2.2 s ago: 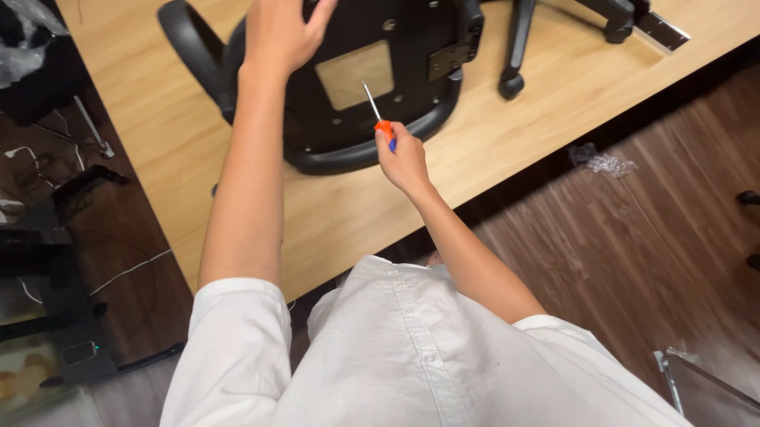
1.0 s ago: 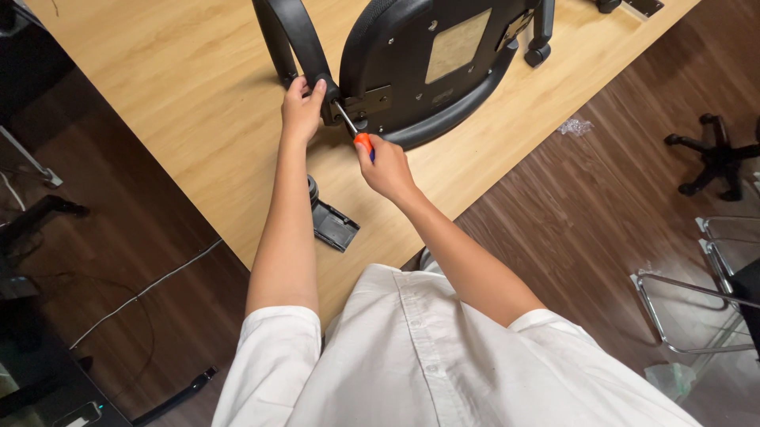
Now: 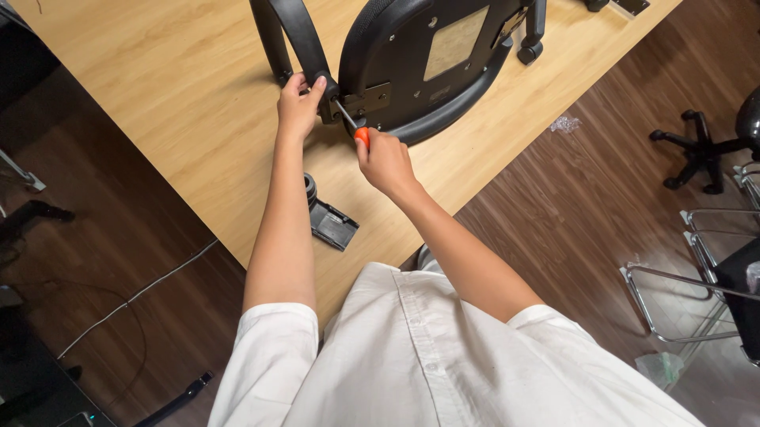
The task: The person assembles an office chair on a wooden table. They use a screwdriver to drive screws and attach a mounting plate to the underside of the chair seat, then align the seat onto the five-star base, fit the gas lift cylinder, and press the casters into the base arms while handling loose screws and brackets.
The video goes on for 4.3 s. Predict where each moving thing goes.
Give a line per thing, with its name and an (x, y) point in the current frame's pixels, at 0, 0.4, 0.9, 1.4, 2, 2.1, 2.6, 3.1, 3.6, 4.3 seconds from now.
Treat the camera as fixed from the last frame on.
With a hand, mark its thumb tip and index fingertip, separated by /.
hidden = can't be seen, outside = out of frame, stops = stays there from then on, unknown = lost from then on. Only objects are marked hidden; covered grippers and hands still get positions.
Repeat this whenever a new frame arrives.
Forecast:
orange and blue screwdriver: (360, 135) (359, 132) (363, 149) (363, 144) (384, 145) (410, 129) (542, 34) outside outside outside
black chair seat with armrests: (439, 50) (439, 50) (439, 50) (439, 50) (439, 50) (439, 50) (427, 40) (406, 52) (376, 55) outside
left hand: (323, 78)/(315, 74) (321, 79)/(314, 76) (320, 80)/(322, 96) (322, 79)/(325, 91) (325, 82)/(318, 85) (332, 78)/(313, 70) (404, 38)/outside (390, 45)/outside (376, 70)/(330, 16) outside
right hand: (358, 138)/(368, 144) (356, 132)/(360, 149) (359, 155)/(366, 157) (359, 153)/(368, 150) (377, 150)/(383, 141) (399, 137)/(405, 130) (496, 51)/(505, 43) (512, 4)/outside (457, 11)/outside outside

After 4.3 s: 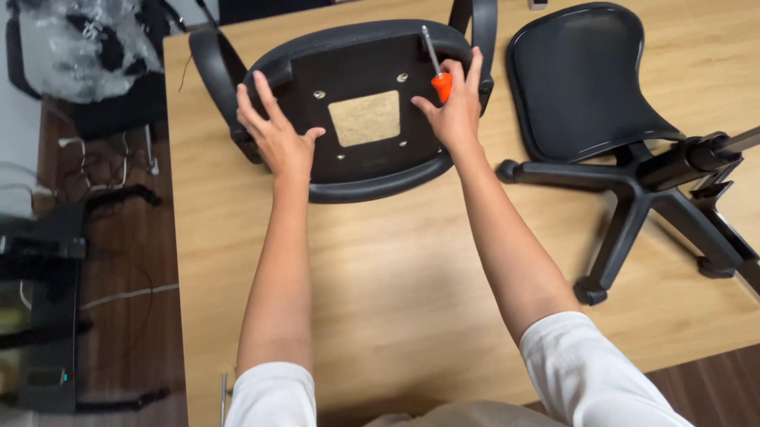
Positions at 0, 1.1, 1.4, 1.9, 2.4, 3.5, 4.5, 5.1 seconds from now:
orange and blue screwdriver: (441, 82) (435, 130) (394, 238) (305, 338) (269, 355) (304, 342) stops
black chair seat with armrests: (362, 114) (361, 81) (334, 81) stops
black chair backrest: (578, 83) (578, 83) (578, 83) (578, 83) (578, 83) (578, 83) (589, 95) (571, 101)
left hand: (325, 131)/(254, 73) (339, 159)/(287, 116) (387, 231)/(383, 223) (319, 316)/(308, 306) (286, 338)/(267, 332) (515, 214)/(502, 202) (534, 170)/(508, 162) (505, 162)/(492, 168)
right hand: (415, 102)/(443, 67) (421, 144)/(434, 121) (390, 245)/(395, 220) (341, 345)/(336, 307) (335, 375)/(329, 354) (553, 238)/(555, 229) (579, 122)/(570, 124) (581, 129)/(576, 123)

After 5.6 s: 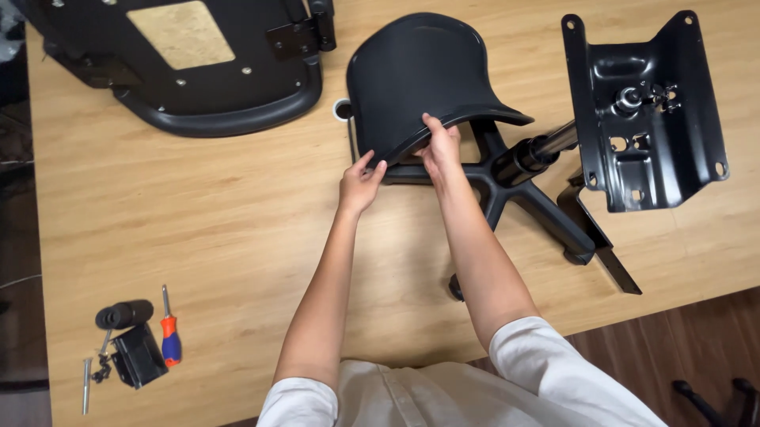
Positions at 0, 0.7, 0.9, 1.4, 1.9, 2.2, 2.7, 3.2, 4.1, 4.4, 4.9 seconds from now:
black L-shaped metal bracket: (590, 228) (590, 228) (590, 228) (590, 228) (611, 253) (613, 253) (659, 268) (643, 322) (287, 268) (260, 274) (283, 272)
left hand: (384, 164)/(371, 151) (392, 176)/(368, 156) (398, 187)/(377, 164) (537, 243)/(538, 228) (598, 252)/(613, 244) (602, 253)/(602, 250) (630, 251)/(643, 254) (622, 300)/(630, 298) (286, 236)/(295, 237) (261, 243)/(274, 242) (276, 238)/(285, 239)
right hand: (427, 115)/(429, 110) (419, 152)/(424, 138) (426, 172)/(435, 155) (546, 230)/(548, 222) (599, 285)/(608, 280) (605, 282)/(616, 277) (637, 288)/(638, 295) (657, 329)/(648, 316) (313, 229)/(318, 211) (281, 260)/(285, 235) (303, 254)/(300, 231)

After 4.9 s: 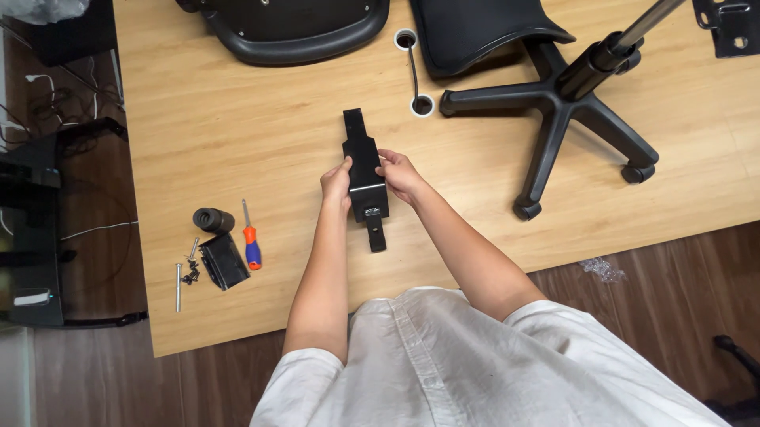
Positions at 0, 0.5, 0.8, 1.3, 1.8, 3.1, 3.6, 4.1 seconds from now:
five-star chair base with gas lift and mounting plate: (563, 96) (563, 96) (563, 96) (563, 96) (593, 103) (564, 135) (556, 136) (553, 137)
black L-shaped metal bracket: (366, 178) (374, 175) (379, 173) (394, 159) (375, 139) (390, 149) stops
left hand: (349, 157)/(354, 161) (364, 160)/(358, 161) (380, 142)/(358, 132) (406, 172)/(392, 144) (380, 162)/(368, 142) (488, 166)/(478, 133) (530, 167)/(516, 128) (569, 146)/(560, 109)
right hand: (377, 169)/(372, 150) (385, 167)/(390, 149) (424, 141)/(433, 131) (574, 96)/(603, 92) (658, 43)/(653, 37) (570, 126)/(609, 99) (575, 106)/(607, 83) (558, 144)/(570, 129)

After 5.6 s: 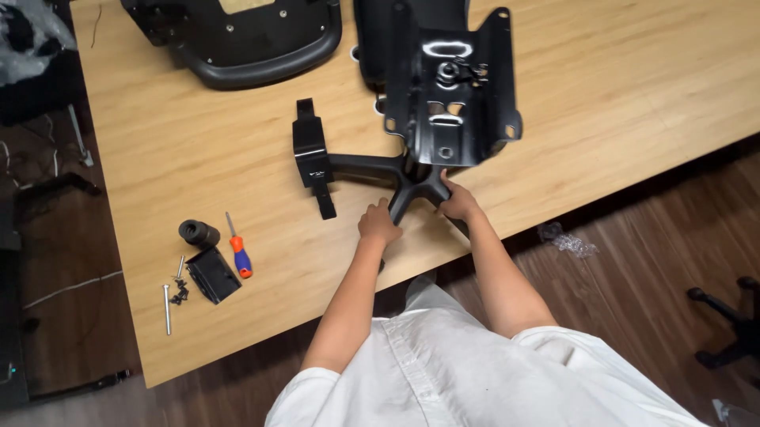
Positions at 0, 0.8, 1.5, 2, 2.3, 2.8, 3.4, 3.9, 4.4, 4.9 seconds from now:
five-star chair base with gas lift and mounting plate: (417, 176) (422, 152) (416, 145) (415, 141) (407, 136) (409, 135) (407, 131) (401, 125) (381, 130) (385, 135)
left hand: (399, 233)/(384, 202) (393, 209)/(384, 192) (391, 202)/(376, 190) (389, 192)/(377, 187) (386, 185)/(374, 185) (379, 169)/(364, 162) (378, 169)/(363, 162) (370, 158)/(352, 152) (364, 161)/(352, 159) (358, 158)/(349, 159)
right hand: (438, 214)/(442, 169) (447, 192)/(449, 145) (446, 170)/(451, 149) (444, 153)/(453, 134) (434, 141)/(440, 125) (428, 131)/(426, 97) (415, 105)/(406, 79) (384, 102)/(377, 78) (329, 58)/(314, 22) (331, 49)/(332, 47)

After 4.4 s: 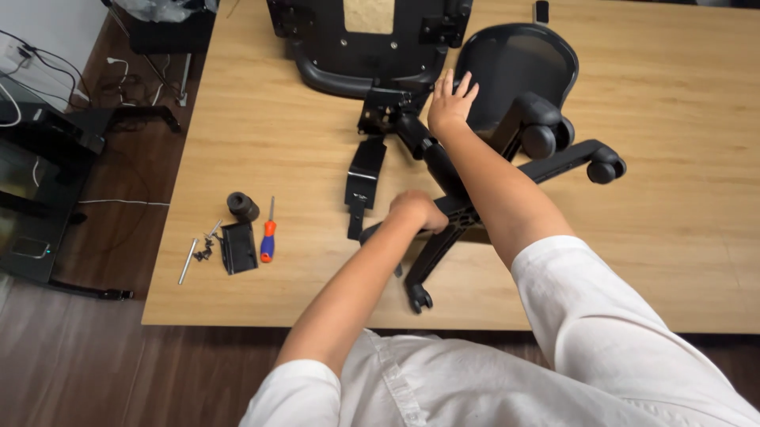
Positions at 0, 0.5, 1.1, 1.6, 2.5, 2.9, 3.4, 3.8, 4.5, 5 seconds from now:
five-star chair base with gas lift and mounting plate: (463, 208) (464, 206) (465, 210) (477, 222) (471, 225) (459, 234) (495, 247) (491, 248) (473, 244) (472, 246)
left hand: (435, 230)/(424, 220) (431, 225)/(421, 219) (439, 229)/(423, 212) (433, 231)/(423, 219) (425, 238)/(418, 220) (419, 239)/(410, 214) (433, 249)/(432, 220) (432, 249)/(431, 215) (429, 243)/(428, 213) (426, 246)/(428, 218)
right hand: (442, 113)/(443, 77) (447, 104)/(449, 102) (472, 101)/(481, 70) (452, 106)/(455, 93) (471, 157)/(477, 156) (451, 229)/(452, 221) (527, 217)/(558, 186) (544, 145)/(545, 126) (509, 158)/(504, 160) (494, 164)/(501, 151)

